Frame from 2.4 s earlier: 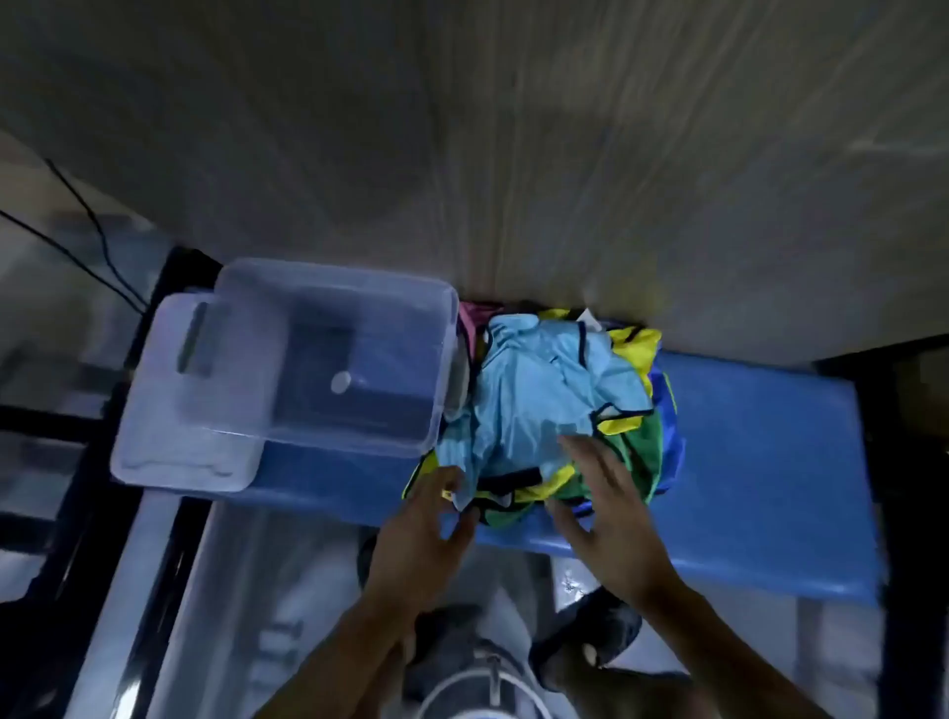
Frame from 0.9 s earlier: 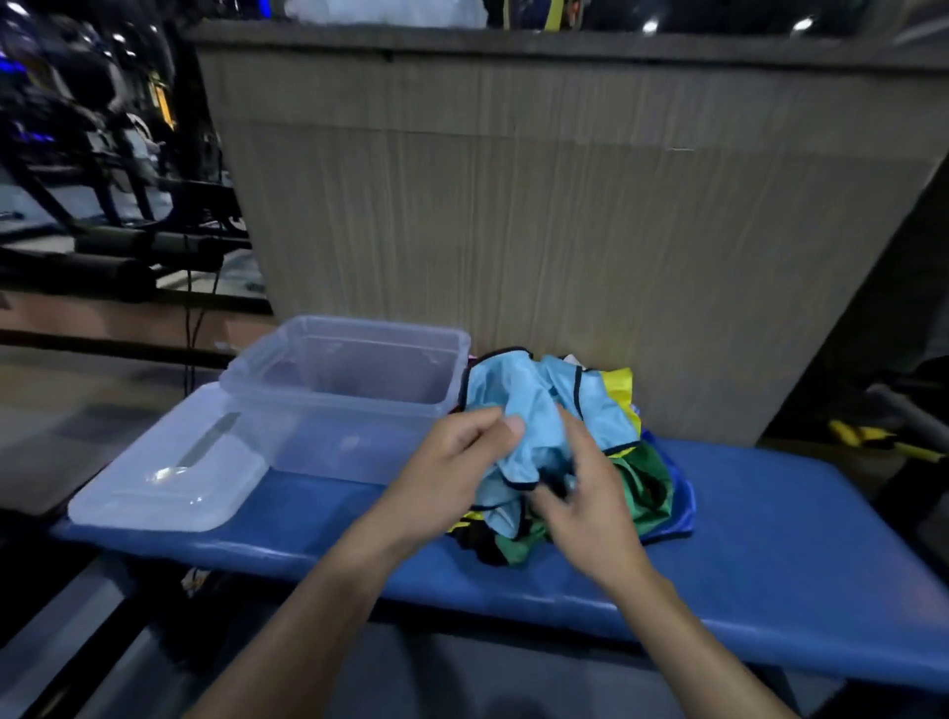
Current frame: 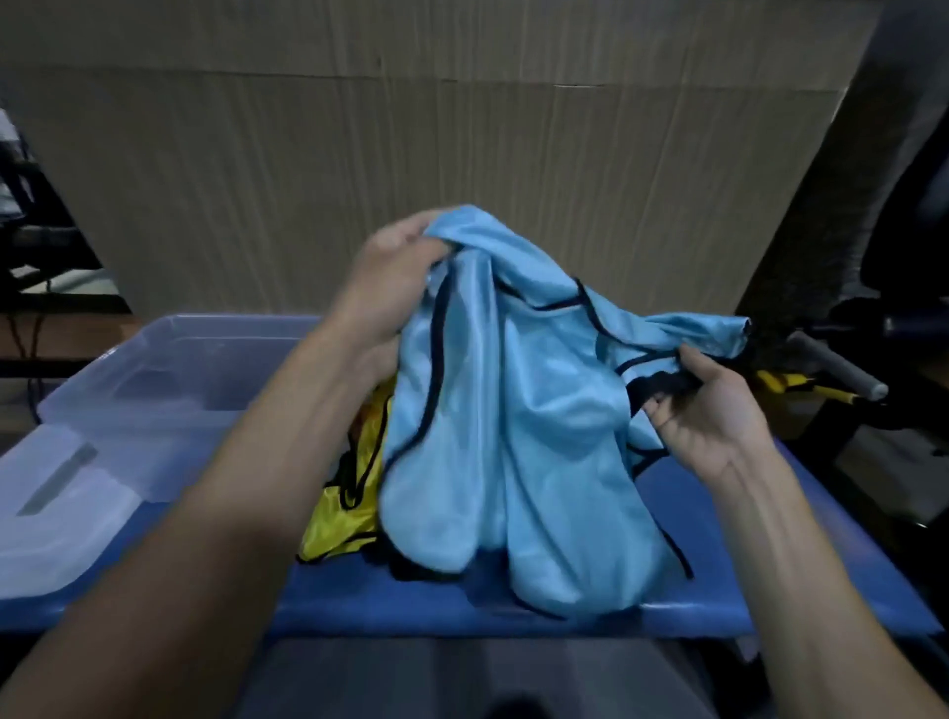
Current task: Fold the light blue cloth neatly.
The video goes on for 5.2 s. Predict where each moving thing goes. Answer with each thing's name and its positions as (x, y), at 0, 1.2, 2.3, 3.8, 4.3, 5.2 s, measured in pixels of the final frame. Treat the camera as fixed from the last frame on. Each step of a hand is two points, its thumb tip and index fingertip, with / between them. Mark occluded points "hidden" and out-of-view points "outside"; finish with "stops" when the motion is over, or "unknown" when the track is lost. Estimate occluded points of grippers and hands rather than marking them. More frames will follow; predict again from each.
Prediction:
light blue sports bib with black trim: (531, 415) (581, 446) (601, 476) (570, 500) (696, 438) (489, 452)
left hand: (465, 249)/(484, 223) (424, 258)/(446, 284) (581, 312)/(583, 286) (555, 166)/(591, 175) (581, 444)/(546, 363) (399, 355)/(361, 345)
right hand: (675, 349)/(644, 341) (642, 472)/(618, 460) (640, 252)/(635, 278) (637, 146)/(577, 170) outside (735, 208)/(700, 219)

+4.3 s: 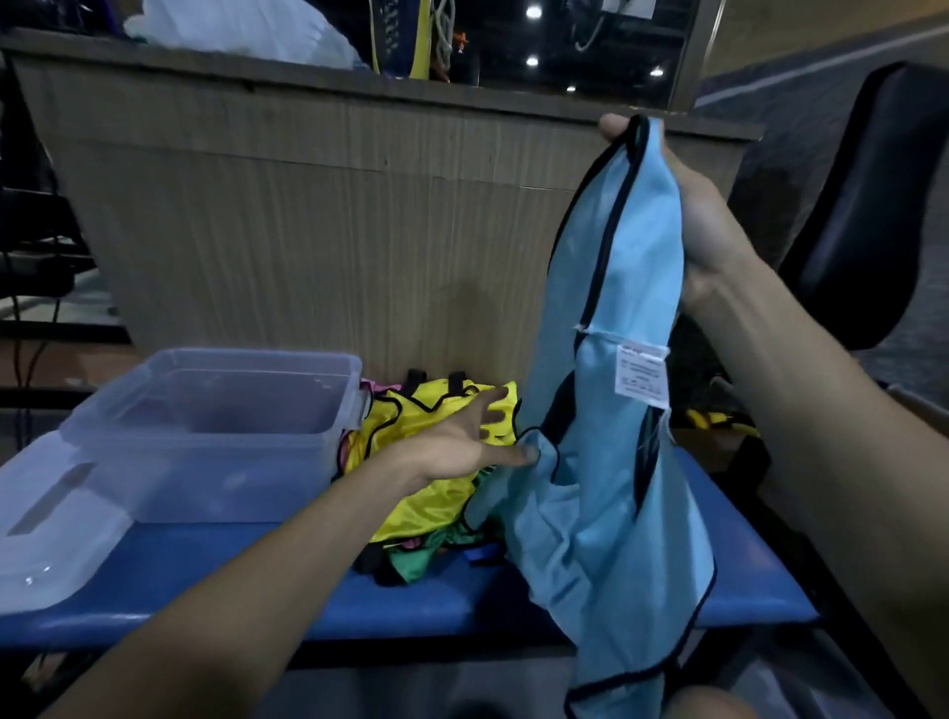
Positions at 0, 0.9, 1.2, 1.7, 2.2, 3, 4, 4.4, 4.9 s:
light blue sports bib with black trim: (620, 452) (465, 467) (465, 468) (470, 480) (457, 486) (456, 466) (475, 477) (487, 465) (443, 400)
left hand: (538, 457)/(512, 397) (403, 387)/(372, 379) (436, 377)/(448, 382) (475, 386)/(468, 379) (442, 344)/(464, 337) (495, 320)/(474, 318) (494, 365)/(482, 379) (482, 386)/(424, 401) (405, 235)/(394, 250)
right hand: (643, 128)/(595, 134) (647, 286)/(624, 293) (606, 299)/(590, 305) (534, 327)/(528, 339) (507, 346)/(479, 331) (488, 315)/(488, 348) (534, 352)/(568, 349) (549, 274)/(574, 277) (598, 216)/(625, 227)

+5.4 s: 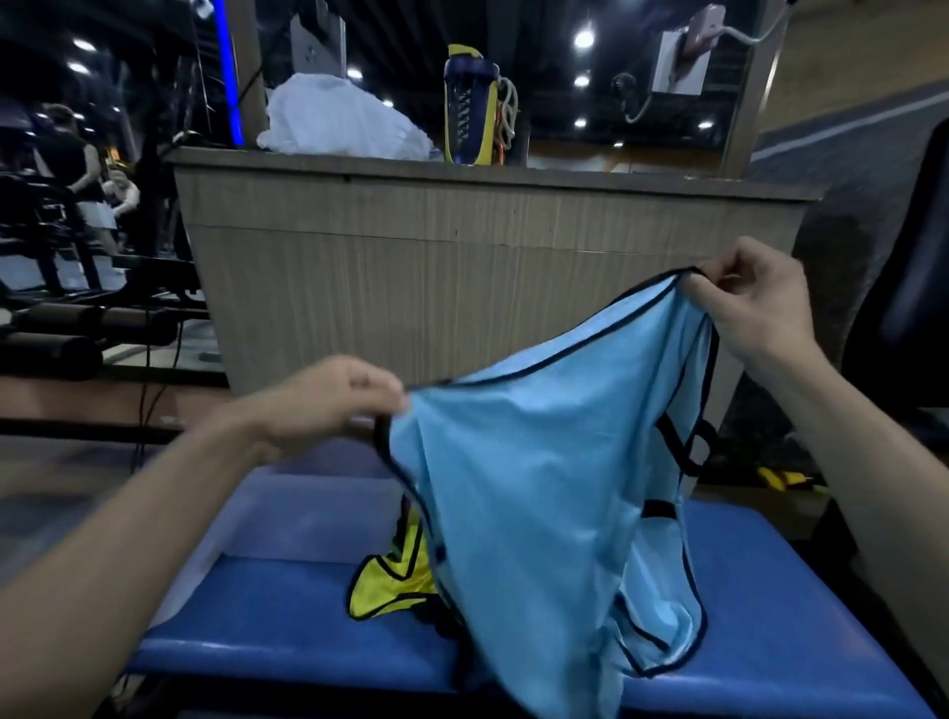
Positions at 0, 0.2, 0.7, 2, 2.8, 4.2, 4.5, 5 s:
light blue sports bib with black trim: (552, 489) (483, 447) (486, 495) (496, 556) (548, 556) (505, 560) (498, 550) (495, 601)
left hand: (414, 416)/(396, 430) (345, 198)/(362, 209) (340, 249)/(334, 247) (351, 422)/(349, 413) (388, 449)/(376, 441) (367, 390)/(370, 389) (362, 384)/(361, 405) (516, 392)/(503, 380)
right hand: (683, 279)/(703, 284) (659, 333)/(663, 320) (727, 238)/(726, 232) (638, 394)/(655, 392) (668, 359)/(667, 353) (667, 414)/(669, 411) (687, 415)/(681, 429) (521, 390)/(517, 379)

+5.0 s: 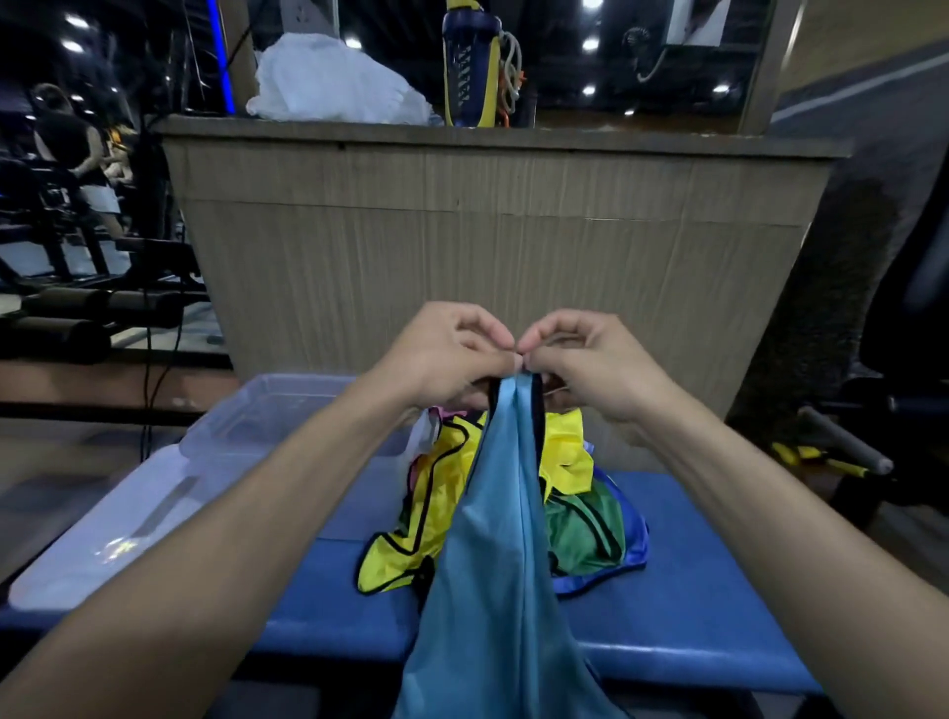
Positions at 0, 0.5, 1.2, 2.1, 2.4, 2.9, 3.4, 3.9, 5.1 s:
light blue sports bib with black trim: (501, 578) (492, 582) (488, 593) (493, 575) (539, 577) (570, 557) (560, 544) (554, 542) (471, 530)
left hand: (521, 365)/(507, 353) (545, 378)/(525, 342) (497, 432)/(511, 376) (436, 499)/(450, 487) (466, 447)/(475, 457) (481, 433)/(470, 400) (465, 419)/(476, 400) (441, 379)/(482, 335) (450, 345)/(449, 326)
right hand: (527, 363)/(522, 352) (508, 362)/(516, 353) (518, 391)/(511, 369) (573, 354)/(568, 330) (587, 368)/(552, 347) (609, 354)/(557, 351) (621, 344)/(570, 332) (630, 336)/(602, 301) (590, 387)/(572, 369)

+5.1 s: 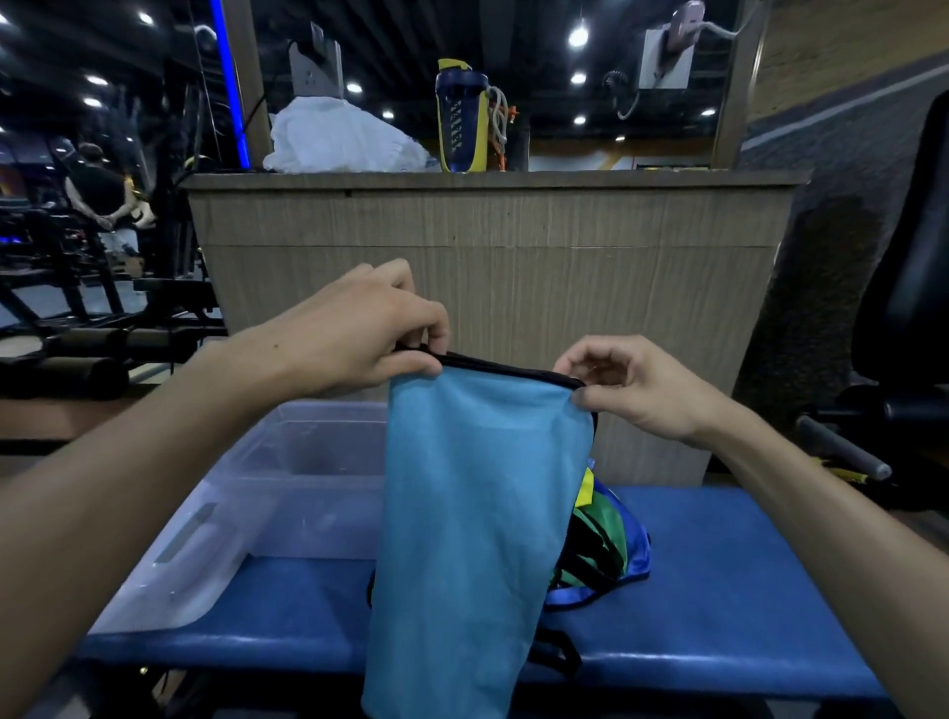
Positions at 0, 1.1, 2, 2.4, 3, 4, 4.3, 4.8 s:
light blue sports bib with black trim: (472, 534) (535, 524) (649, 589) (608, 586) (652, 588) (604, 566) (606, 531) (682, 558)
left hand: (447, 368)/(445, 352) (532, 311)/(525, 331) (591, 437)/(579, 433) (565, 410)/(558, 425) (526, 432)/(544, 470) (461, 428)/(482, 413) (508, 339)/(502, 354) (631, 421)/(600, 348)
right hand: (576, 401)/(557, 386) (657, 353)/(643, 341) (680, 365)/(672, 358) (681, 366)/(673, 359) (657, 367)/(650, 363) (628, 382)/(618, 371) (664, 322)/(653, 304) (687, 309)/(667, 281)

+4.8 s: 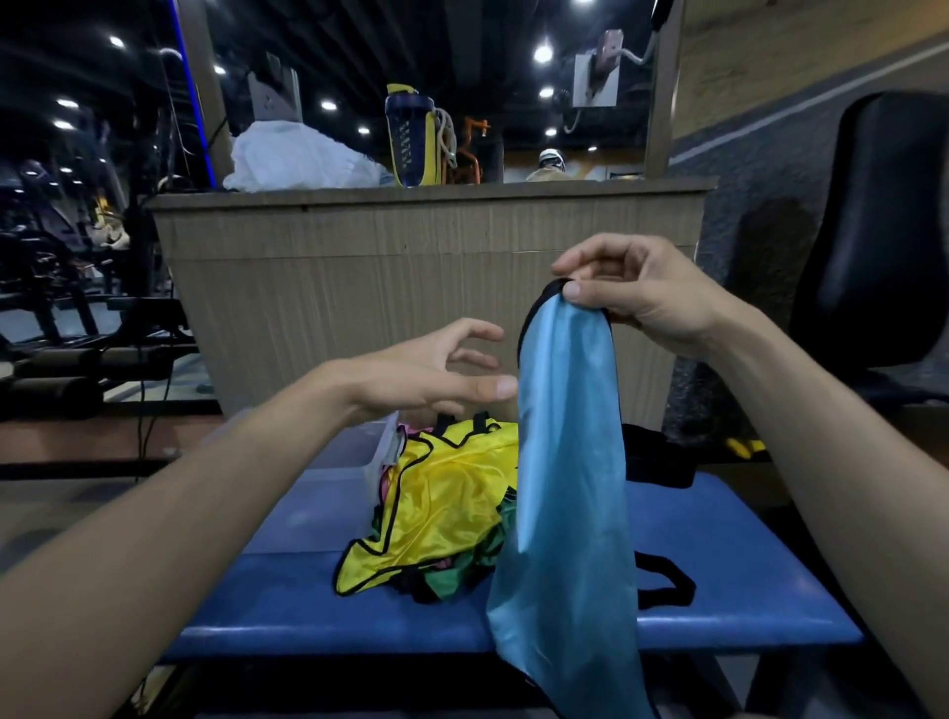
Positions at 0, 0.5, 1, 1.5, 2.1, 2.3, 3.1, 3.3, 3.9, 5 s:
light blue sports bib with black trim: (574, 504) (585, 540) (541, 505) (534, 481) (544, 462) (553, 459) (537, 457) (507, 452) (559, 435) (586, 480)
left hand: (516, 387)/(510, 335) (534, 404)/(531, 398) (490, 421)/(470, 414) (478, 410)/(461, 401) (481, 399)/(478, 389) (499, 409)/(487, 397) (480, 358)/(458, 343) (477, 336)/(482, 317) (504, 297)/(494, 266) (567, 319)/(565, 309)
right hand: (569, 297)/(557, 275) (576, 341)/(562, 315) (567, 338)/(568, 320) (555, 335)/(556, 319) (569, 338)/(569, 324) (575, 337)/(575, 324) (569, 329)/(568, 313) (568, 322)/(566, 302) (624, 288)/(613, 261) (677, 328)/(669, 310)

